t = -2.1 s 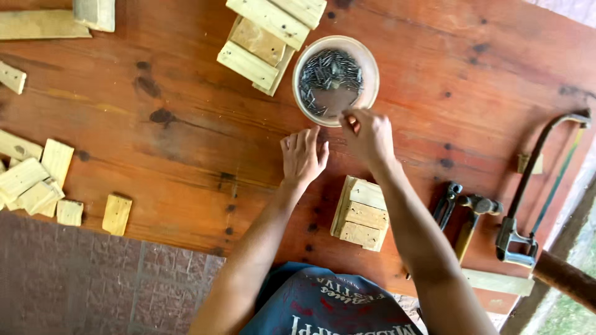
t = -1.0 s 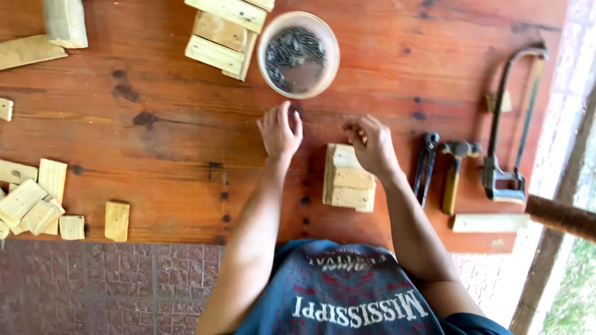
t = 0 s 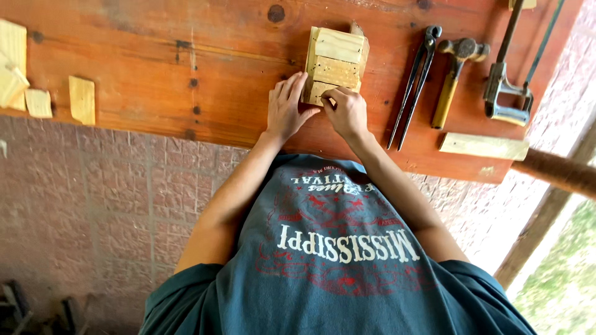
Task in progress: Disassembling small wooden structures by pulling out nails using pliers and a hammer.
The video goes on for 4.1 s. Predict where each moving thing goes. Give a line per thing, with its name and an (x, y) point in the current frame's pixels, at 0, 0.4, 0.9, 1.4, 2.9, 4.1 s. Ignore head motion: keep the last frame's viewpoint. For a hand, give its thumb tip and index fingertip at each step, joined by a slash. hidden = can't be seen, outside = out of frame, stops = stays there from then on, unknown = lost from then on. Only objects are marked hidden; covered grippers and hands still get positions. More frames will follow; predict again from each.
hammer with yellow handle: (453, 76) (453, 76) (453, 76) (453, 76) (445, 68) (331, 106)
left hand: (321, 110)/(308, 74) (315, 106)/(310, 69) (312, 105)/(308, 67) (317, 105)/(318, 94) (321, 93)/(321, 92) (315, 98)/(314, 97)
right hand: (323, 101)/(323, 98) (319, 99)/(318, 95) (314, 97)/(316, 97) (316, 101)/(314, 97) (429, 82)/(426, 93) (327, 124)/(339, 131)

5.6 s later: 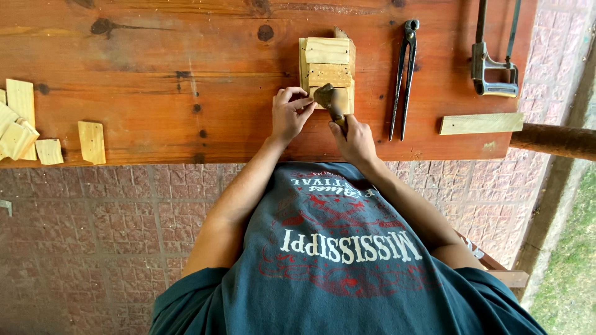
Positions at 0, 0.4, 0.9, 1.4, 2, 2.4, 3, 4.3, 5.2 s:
hammer with yellow handle: (332, 105) (334, 105) (334, 101) (332, 101) (337, 90) (327, 102) (358, 110) (331, 113) (348, 106)
left hand: (317, 103)/(316, 101) (322, 110)/(313, 89) (321, 109)/(312, 88) (322, 111)/(312, 88) (317, 111)/(304, 83) (316, 113)/(299, 74) (320, 99)/(320, 99) (316, 105)/(311, 92) (315, 107)/(309, 93)
right hand: (330, 124)/(344, 130) (331, 124)/(343, 130) (333, 123)/(346, 128) (331, 121)/(343, 126) (333, 118)/(344, 120) (323, 123)/(337, 127) (351, 125)/(359, 133) (329, 140)/(336, 141) (339, 131)/(343, 137)

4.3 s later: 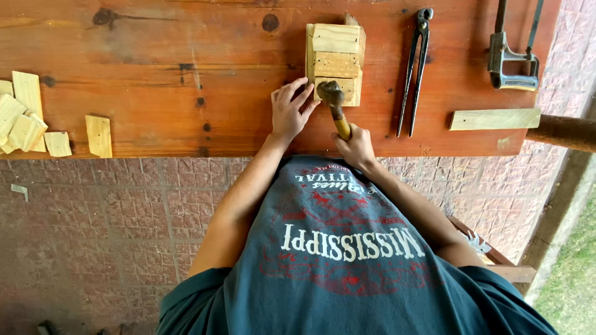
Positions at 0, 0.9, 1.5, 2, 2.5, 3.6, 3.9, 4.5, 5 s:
small wooden slat structure: (335, 63) (335, 63) (335, 63) (335, 63) (335, 63) (334, 62) (329, 69) (329, 76) (332, 78)
hammer with yellow handle: (336, 107) (354, 101) (376, 98) (428, 73) (454, 41) stops
left hand: (321, 100)/(315, 86) (319, 101)/(314, 87) (331, 90)/(329, 89) (405, 105)/(410, 95) (432, 103)/(439, 86) (320, 58)/(304, 54) (312, 60)/(301, 54) (308, 71)/(297, 69) (314, 64)/(299, 66)
right hand: (334, 135)/(341, 136) (343, 127)/(348, 133) (367, 130)/(370, 135) (424, 102)/(428, 109) (445, 72)/(462, 65) (364, 73)/(369, 53) (359, 85)/(365, 65) (360, 84)/(362, 62) (359, 79)/(361, 70)

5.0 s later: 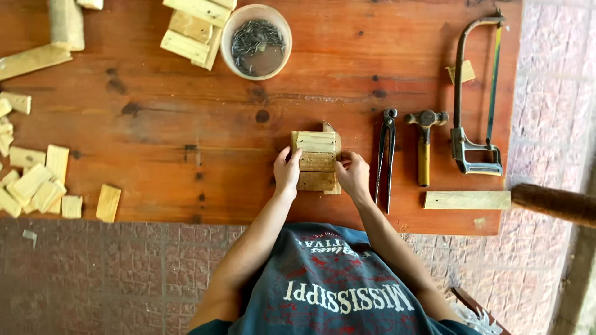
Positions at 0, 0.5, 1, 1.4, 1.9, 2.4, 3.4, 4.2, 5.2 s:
small wooden slat structure: (317, 161) (333, 98) (342, 31) stops
large wooden slat structure: (197, 28) (197, 28) (197, 28) (197, 28) (197, 28) (197, 28) (203, 1) (161, 75) (328, 158)
left hand: (300, 150)/(290, 149) (315, 76)/(306, 81) (322, 3)/(312, 13) (321, 47)/(309, 47) (282, 149)/(285, 146) (209, 139)/(211, 137) (183, 29)/(171, 15) (146, 97)/(143, 98) (320, 181)/(303, 171)
right hand: (340, 164)/(342, 156) (356, 104)/(359, 96) (371, 26)/(366, 23) (367, 53)/(368, 48) (297, 148)/(291, 150) (245, 137)/(238, 140) (194, 53)/(221, 41) (165, 131)/(171, 117) (342, 198)/(341, 188)

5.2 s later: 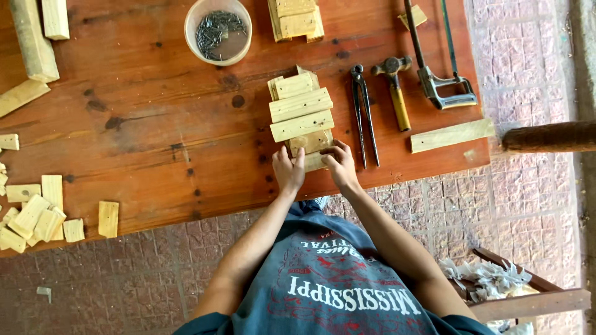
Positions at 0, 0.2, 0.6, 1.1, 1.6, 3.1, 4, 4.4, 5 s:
long black pincer pliers: (363, 112) (363, 112) (363, 112) (363, 112) (369, 141) (353, 170) (370, 177) (371, 176) (366, 174)
left hand: (302, 149)/(285, 147) (301, 149)/(284, 145) (304, 163)/(285, 145) (309, 161)/(292, 144) (307, 142)/(298, 130) (318, 134)/(314, 126) (319, 134)/(315, 126) (319, 137)/(314, 126) (326, 142)/(328, 148)
right hand: (325, 158)/(323, 151) (328, 159)/(325, 152) (352, 143)/(354, 138) (348, 124)/(365, 110) (367, 148)/(370, 145) (351, 168)/(350, 178) (368, 178)/(359, 179) (372, 187)/(375, 189) (368, 183)/(365, 184)

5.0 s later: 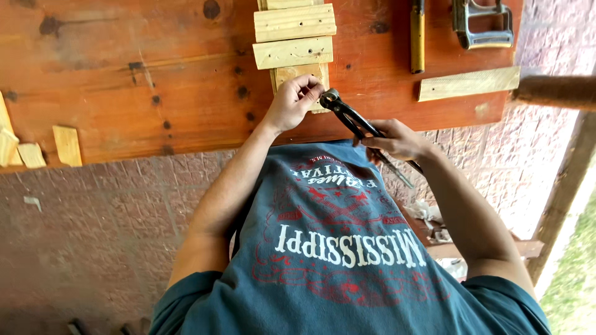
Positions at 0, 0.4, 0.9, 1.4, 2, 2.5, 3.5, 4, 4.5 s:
long black pincer pliers: (363, 130) (358, 116) (342, 108) (319, 100) (305, 99) (337, 119) (318, 153) (303, 147) (302, 136)
small steel nail: (321, 94) (286, 88) (246, 40) outside hidden hidden hidden hidden hidden
left hand: (322, 86)/(324, 93) (287, 91)/(291, 96) (238, 44)/(243, 44) outside outside (265, 93)/(262, 85) (279, 115)/(280, 95) stops
right hand: (364, 141)/(361, 142) (350, 123)/(353, 126) (331, 112)/(335, 116) (309, 104)/(315, 111) (299, 106)/(298, 110) (334, 126)/(329, 102) (311, 146)/(315, 144) (297, 135)/(299, 136) (293, 123)/(301, 139)

